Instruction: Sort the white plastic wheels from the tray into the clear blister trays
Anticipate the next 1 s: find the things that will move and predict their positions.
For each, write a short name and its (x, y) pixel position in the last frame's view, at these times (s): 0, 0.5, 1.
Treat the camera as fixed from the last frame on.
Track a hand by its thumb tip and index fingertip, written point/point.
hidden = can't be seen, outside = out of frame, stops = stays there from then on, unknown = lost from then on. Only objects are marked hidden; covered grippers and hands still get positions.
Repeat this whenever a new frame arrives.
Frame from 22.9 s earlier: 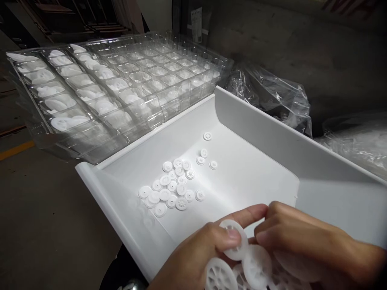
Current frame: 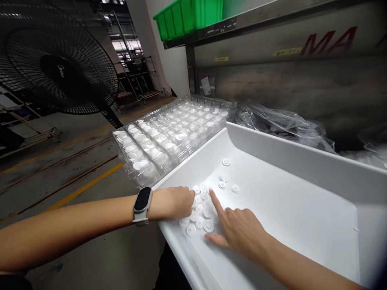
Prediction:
bunch of small white plastic wheels: (198, 212) (189, 218) (191, 213)
left hand: (193, 215)/(190, 204) (196, 225)/(189, 222) (210, 205)/(205, 220)
right hand: (208, 233)/(215, 208) (186, 224)/(193, 217) (182, 209)/(185, 209)

